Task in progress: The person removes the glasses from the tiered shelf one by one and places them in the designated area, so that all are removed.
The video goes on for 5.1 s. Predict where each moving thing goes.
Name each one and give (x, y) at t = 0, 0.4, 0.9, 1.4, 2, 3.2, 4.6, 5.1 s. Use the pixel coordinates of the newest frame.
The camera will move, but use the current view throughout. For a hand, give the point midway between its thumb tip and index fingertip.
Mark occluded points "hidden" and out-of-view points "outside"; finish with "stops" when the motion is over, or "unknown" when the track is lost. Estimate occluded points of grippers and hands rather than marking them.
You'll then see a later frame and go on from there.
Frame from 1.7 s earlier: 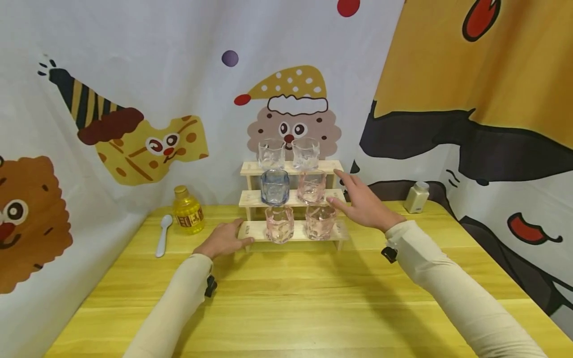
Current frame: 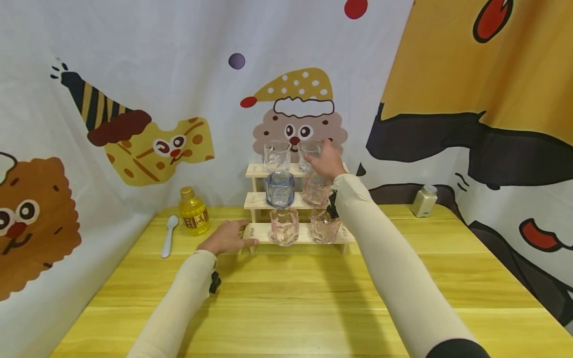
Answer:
clear glass: (312, 156) (312, 156) (315, 156) (326, 156) (346, 157) (375, 183) (376, 226) (375, 236)
right hand: (315, 146) (315, 146) (319, 145) (331, 144) (353, 147) (386, 173) (383, 216) (381, 227)

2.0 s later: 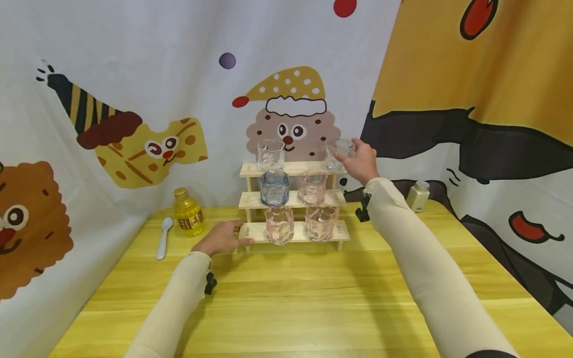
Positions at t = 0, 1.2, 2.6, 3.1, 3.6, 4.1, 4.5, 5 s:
clear glass: (338, 155) (367, 180) (369, 223) (368, 232) (369, 240) (373, 243) (373, 239) (368, 235)
right hand: (346, 145) (379, 170) (377, 213) (375, 224) (376, 232) (378, 235) (376, 233) (373, 229)

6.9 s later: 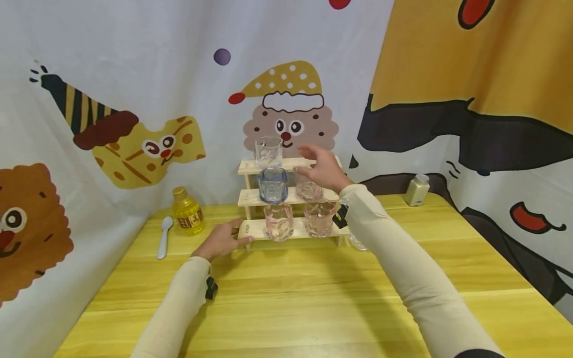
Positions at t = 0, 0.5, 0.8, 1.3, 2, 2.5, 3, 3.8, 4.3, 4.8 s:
clear glass: (269, 153) (268, 153) (268, 153) (268, 153) (271, 149) (296, 136) (335, 134) (379, 165) (391, 189) (399, 215)
right hand: (297, 158) (278, 147) (276, 144) (272, 145) (275, 138) (299, 124) (342, 122) (386, 155) (399, 180) (405, 208)

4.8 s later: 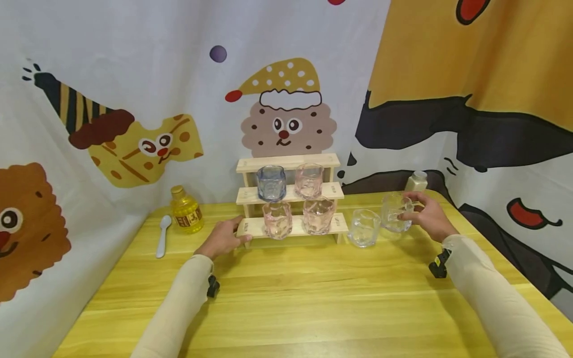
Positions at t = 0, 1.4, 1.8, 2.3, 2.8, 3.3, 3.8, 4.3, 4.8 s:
clear glass: (397, 213) (390, 226) stops
pink glass: (308, 180) (308, 180) (308, 180) (308, 180) (308, 180) (309, 180) (310, 178) (324, 174) (349, 174)
right hand: (403, 205) (401, 223) (398, 214) (359, 185) (321, 171) (312, 171) (313, 170) (328, 165) (354, 163)

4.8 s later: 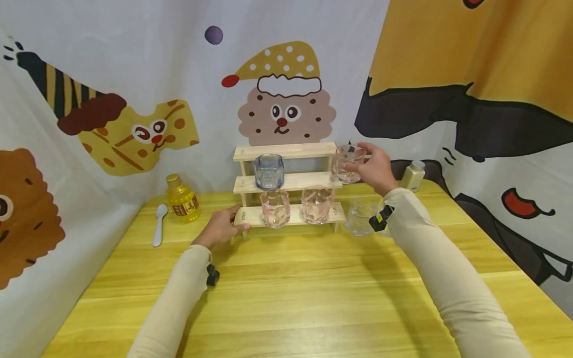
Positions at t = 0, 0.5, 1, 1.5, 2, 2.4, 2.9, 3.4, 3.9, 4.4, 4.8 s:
pink glass: (347, 164) (380, 168) (407, 174) (432, 185) (431, 203) (424, 212) (422, 214) stops
right hand: (353, 154) (386, 158) (414, 163) (440, 174) (439, 195) (429, 203) (426, 207) (429, 212) (412, 188) (357, 176) (324, 169)

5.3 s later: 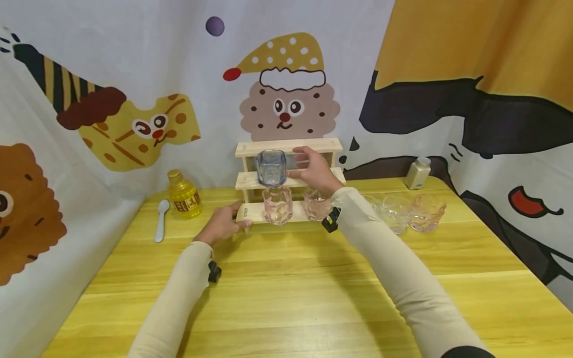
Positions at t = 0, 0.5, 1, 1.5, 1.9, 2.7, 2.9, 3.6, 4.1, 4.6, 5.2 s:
blue glass: (271, 168) (271, 168) (271, 168) (276, 161) (300, 163) (354, 175) (376, 181) (435, 200) (469, 200) (474, 210) (468, 229)
right hand: (290, 161) (274, 160) (273, 160) (279, 152) (302, 154) (359, 165) (382, 170) (443, 189) (482, 189) (495, 201) (480, 218)

